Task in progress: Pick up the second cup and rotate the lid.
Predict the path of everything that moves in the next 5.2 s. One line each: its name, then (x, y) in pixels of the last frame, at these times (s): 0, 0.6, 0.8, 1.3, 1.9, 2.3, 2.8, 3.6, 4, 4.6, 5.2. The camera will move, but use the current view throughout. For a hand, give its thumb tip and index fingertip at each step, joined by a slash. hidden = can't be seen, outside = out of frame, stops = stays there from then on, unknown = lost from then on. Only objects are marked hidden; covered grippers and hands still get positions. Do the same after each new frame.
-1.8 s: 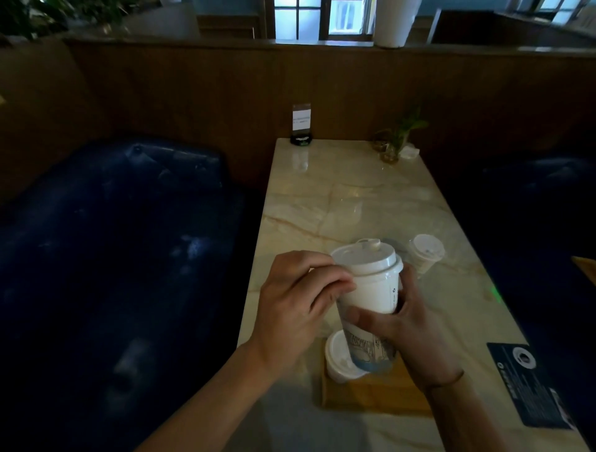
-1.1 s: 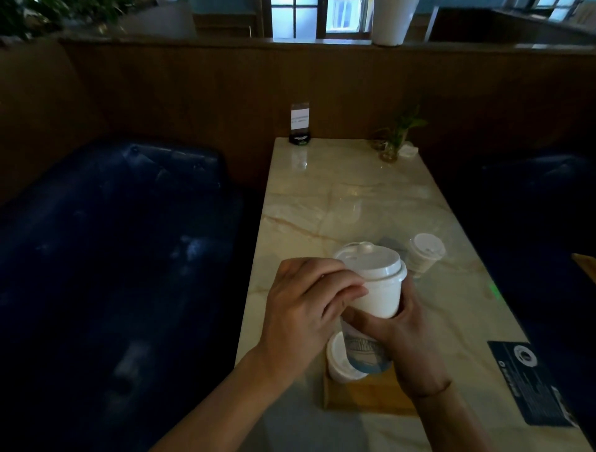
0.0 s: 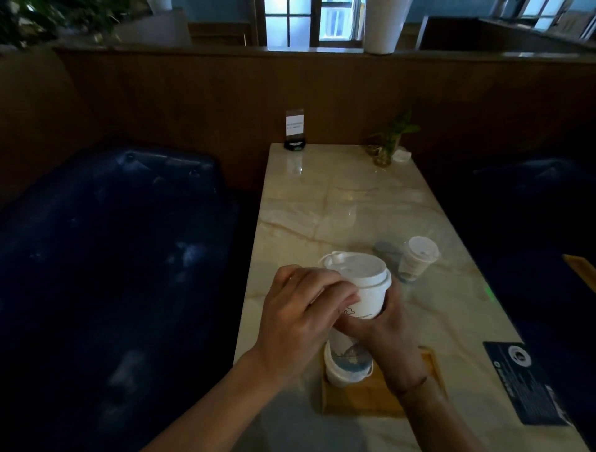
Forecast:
white printed paper cup with lid: (355, 308) (361, 321) (358, 322) (358, 311) (353, 327) (353, 329) (357, 329) (344, 319) (347, 318) (352, 325) (358, 334)
left hand: (355, 289)/(349, 282) (345, 295)/(339, 281) (342, 291)/(338, 278) (353, 296)/(352, 288) (342, 299)/(343, 286) (336, 300)/(330, 286) (349, 308)/(347, 296) (342, 302)/(340, 296) (336, 289)/(333, 275) (343, 292)/(343, 285) (348, 298)/(349, 293)
right hand: (326, 318)/(358, 270) (342, 333)/(342, 290) (345, 333)/(343, 283) (329, 322)/(349, 275) (329, 331)/(332, 295) (338, 340)/(341, 287) (330, 339)/(341, 290) (325, 340)/(337, 284) (323, 332)/(337, 283) (327, 337)/(340, 289) (336, 348)/(346, 297)

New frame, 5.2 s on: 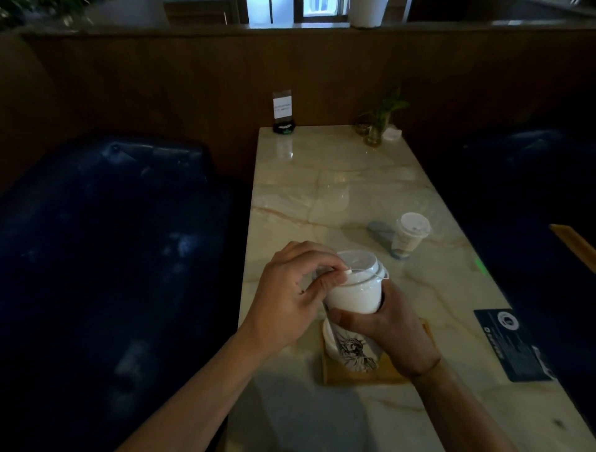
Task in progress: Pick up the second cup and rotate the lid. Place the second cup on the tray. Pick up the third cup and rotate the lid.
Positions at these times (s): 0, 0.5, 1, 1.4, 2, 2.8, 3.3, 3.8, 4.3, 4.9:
white printed paper cup with lid: (354, 307) (396, 305) (436, 316) (431, 334) (403, 343) (392, 340) (393, 339) (386, 339) stops
left hand: (342, 272)/(343, 267) (389, 294)/(382, 264) (436, 330)/(412, 292) (429, 360)/(405, 321) (411, 390)/(384, 345) (416, 381)/(374, 337) (410, 384)/(373, 340) (393, 414)/(387, 400) (420, 302)/(416, 286) (417, 242)/(415, 217)
right hand: (333, 320)/(341, 272) (386, 327)/(385, 280) (436, 347)/(434, 287) (440, 367)/(435, 313) (406, 369)/(398, 325) (391, 365)/(392, 327) (396, 359)/(395, 324) (423, 385)/(417, 357) (468, 342)/(461, 318) (432, 268)/(437, 247)

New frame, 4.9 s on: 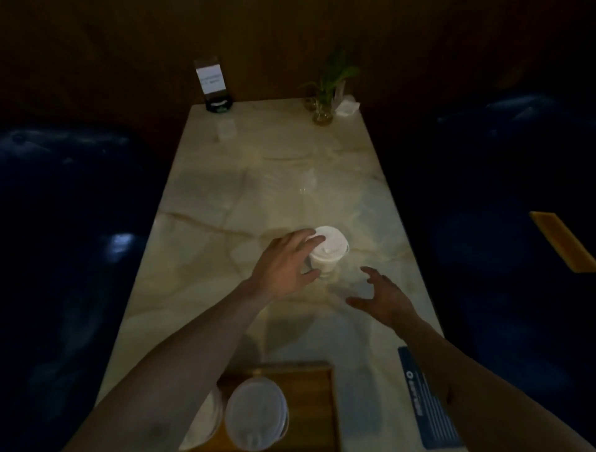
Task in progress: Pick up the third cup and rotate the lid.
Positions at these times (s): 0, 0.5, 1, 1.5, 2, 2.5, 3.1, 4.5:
white printed paper cup with lid: (326, 251) (328, 252) (333, 246) (339, 260) (285, 370) outside outside outside
left hand: (318, 272)/(320, 237) (328, 267)/(325, 247) (325, 256)/(328, 237) (323, 239)/(323, 211) (235, 340)/(244, 313) outside/(158, 441) outside outside
right hand: (343, 299)/(360, 267) (322, 281)/(330, 246) (321, 268)/(333, 238) (324, 277)/(342, 232) (236, 401)/(299, 332) outside/(208, 448) outside outside/(227, 396)

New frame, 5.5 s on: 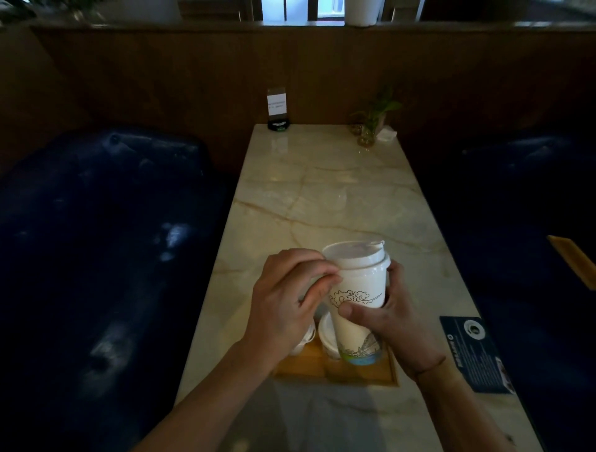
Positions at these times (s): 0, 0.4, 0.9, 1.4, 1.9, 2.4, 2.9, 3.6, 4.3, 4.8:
white printed paper cup with lid: (358, 301) (348, 300) (359, 306) (350, 298) (355, 288) (362, 299) (349, 292) (350, 283) (348, 297) (350, 298)
left hand: (335, 270)/(332, 264) (343, 275)/(339, 272) (336, 279)/(333, 270) (328, 275)/(324, 268) (344, 267)/(340, 263) (335, 274)/(332, 269) (326, 268)/(323, 259) (341, 262)/(336, 253) (329, 266)/(326, 258) (327, 261)/(326, 250)
right hand: (340, 313)/(363, 265) (314, 305)/(347, 272) (328, 319)/(352, 278) (332, 310)/(343, 275) (324, 296)/(369, 254) (340, 313)/(356, 264) (344, 299)/(345, 262) (322, 292)/(360, 253) (323, 308)/(353, 258) (331, 296)/(353, 263)

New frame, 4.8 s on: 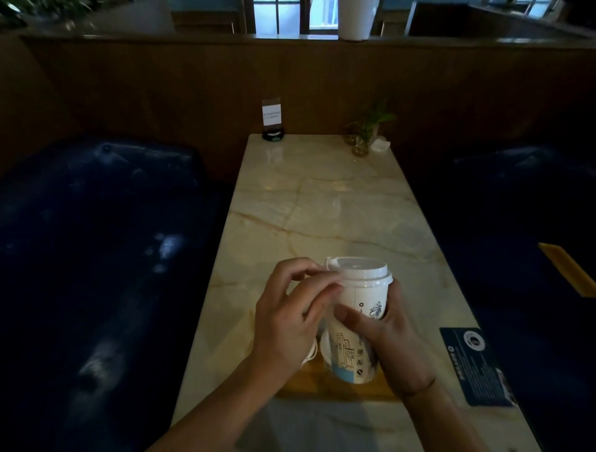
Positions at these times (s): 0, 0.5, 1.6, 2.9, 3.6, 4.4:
white printed paper cup with lid: (357, 318) (354, 314) (346, 313) (353, 312) (420, 322) (444, 335)
left hand: (333, 280)/(332, 269) (336, 283)/(332, 275) (330, 285)/(327, 280) (335, 290)/(331, 284) (392, 297)/(391, 288) (411, 303)/(414, 296)
right hand: (338, 317)/(358, 280) (326, 317)/(349, 281) (319, 323)/(352, 277) (326, 320)/(357, 273) (390, 340)/(409, 275) (423, 347)/(423, 293)

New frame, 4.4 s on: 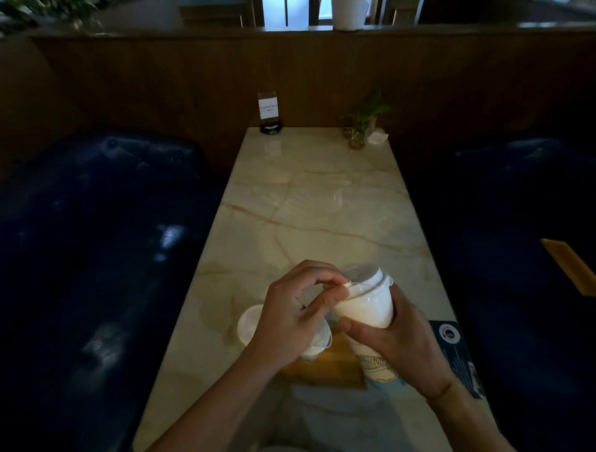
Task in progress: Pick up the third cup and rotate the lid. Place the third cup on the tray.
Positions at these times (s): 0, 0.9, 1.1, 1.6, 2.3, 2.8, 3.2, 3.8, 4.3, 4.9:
white printed paper cup with lid: (368, 320) (381, 311) (379, 322) (378, 354) (358, 352) (355, 348) (354, 348) (352, 344) stops
left hand: (341, 288)/(343, 282) (364, 318)/(352, 281) (363, 337)/(354, 300) (384, 393)/(362, 337) (369, 402)/(337, 347) (364, 398)/(332, 348) (362, 397)/(330, 346) (361, 395)/(328, 342) (359, 396)/(332, 342) (350, 406)/(330, 350)
right hand: (344, 329)/(360, 281) (363, 335)/(377, 288) (369, 358)/(382, 304) (372, 389)/(382, 339) (350, 376)/(364, 332) (347, 372)/(360, 331) (347, 373)/(361, 331) (348, 363)/(357, 327) (346, 363)/(358, 325) (356, 371)/(366, 340)

